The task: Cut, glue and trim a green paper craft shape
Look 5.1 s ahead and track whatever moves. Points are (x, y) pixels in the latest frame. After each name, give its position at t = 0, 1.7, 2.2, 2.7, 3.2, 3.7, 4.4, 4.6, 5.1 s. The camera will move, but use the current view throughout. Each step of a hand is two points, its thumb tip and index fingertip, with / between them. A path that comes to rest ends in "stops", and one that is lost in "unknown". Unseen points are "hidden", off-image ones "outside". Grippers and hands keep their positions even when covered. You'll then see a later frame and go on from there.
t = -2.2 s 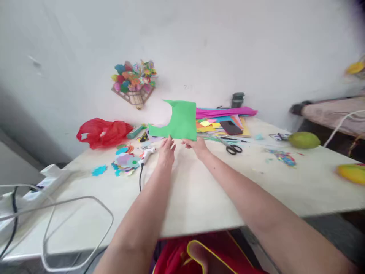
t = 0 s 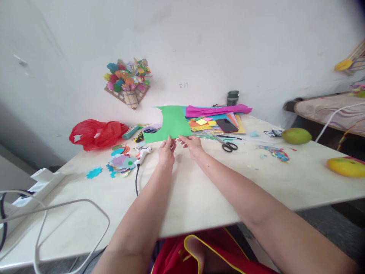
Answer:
green paper sheet: (173, 124) (177, 131) (185, 140) (183, 139) (184, 139) (184, 139) (183, 140) (186, 141) (186, 141)
left hand: (171, 136)/(171, 141) (184, 145)/(181, 142) (180, 146)/(178, 144) (177, 146)/(176, 141) (178, 143)/(177, 138) (176, 144)/(173, 137) (180, 145)/(178, 140) (176, 142)/(174, 140) (175, 143)/(174, 142)
right hand: (179, 136)/(181, 139) (188, 130)/(189, 135) (191, 138)/(192, 137) (182, 141)/(181, 143) (187, 137)/(187, 140) (186, 140)/(183, 140) (185, 138)/(182, 139) (194, 133)/(194, 132) (206, 141)/(204, 137)

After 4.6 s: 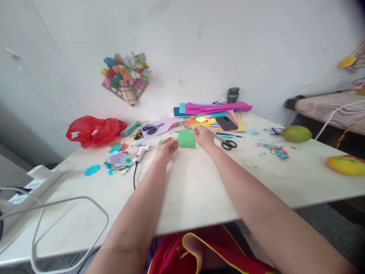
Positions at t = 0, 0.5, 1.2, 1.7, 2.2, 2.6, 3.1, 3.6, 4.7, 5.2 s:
green paper sheet: (185, 139) (185, 138) (184, 138) (184, 138) (184, 138) (184, 138) (183, 139) (173, 119) (172, 126) (170, 133)
left hand: (174, 140)/(173, 137) (173, 141)/(172, 140) (177, 144)/(178, 143) (176, 144)/(177, 143) (176, 143)/(177, 142) (178, 145)/(178, 146) (176, 143)/(177, 144) (168, 135)/(171, 136) (166, 135)/(165, 137) (167, 137)/(164, 138)
right hand: (193, 131)/(193, 129) (204, 138)/(203, 135) (193, 144)/(192, 145) (196, 146)/(194, 146) (197, 138)/(195, 138) (196, 139)/(196, 139) (189, 138)/(191, 140) (186, 130)/(188, 134) (203, 135)/(206, 135) (219, 141)/(224, 137)

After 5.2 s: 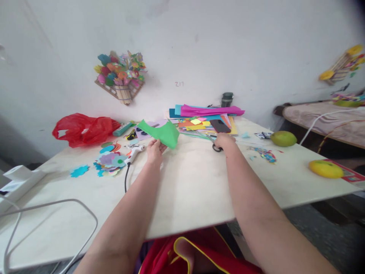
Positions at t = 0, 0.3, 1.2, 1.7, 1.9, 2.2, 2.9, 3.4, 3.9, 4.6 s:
green paper sheet: (165, 134) (164, 133) (165, 133) (165, 133) (165, 132) (165, 133) (164, 133) (162, 134) (161, 134) (154, 132)
black-handled scissors: (216, 145) (214, 139) (190, 146) (190, 146) (190, 146) (190, 146) (190, 146) (187, 146) (189, 145) (191, 145)
left hand: (161, 139)/(159, 140) (159, 139)/(156, 139) (158, 137)/(157, 140) (158, 137)/(157, 140) (157, 137)/(157, 141) (157, 137)/(157, 140) (157, 137)/(156, 141) (158, 139)/(156, 141) (158, 140)/(156, 141) (154, 140)/(151, 140)
right hand: (213, 144)/(217, 140) (214, 138)/(217, 134) (205, 134)/(207, 133) (205, 133)/(204, 135) (202, 136)/(203, 136) (201, 136)/(201, 137) (202, 133)/(200, 132) (190, 149)/(189, 146) (190, 146)/(191, 146) (187, 146)/(187, 149)

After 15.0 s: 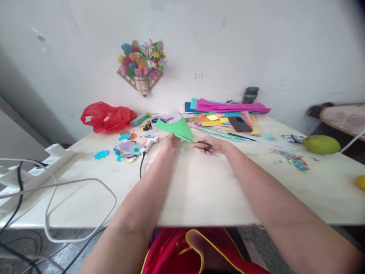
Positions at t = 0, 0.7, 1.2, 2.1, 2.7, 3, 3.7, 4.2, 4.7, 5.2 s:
right hand: (195, 146)/(194, 149) (193, 147)/(198, 149) (194, 147)/(196, 149) (194, 146)/(197, 149) (194, 147)/(197, 149) (193, 147)/(201, 149) (195, 148)/(202, 148) (193, 146)/(194, 139) (193, 146)/(198, 150) (194, 146)/(196, 148)

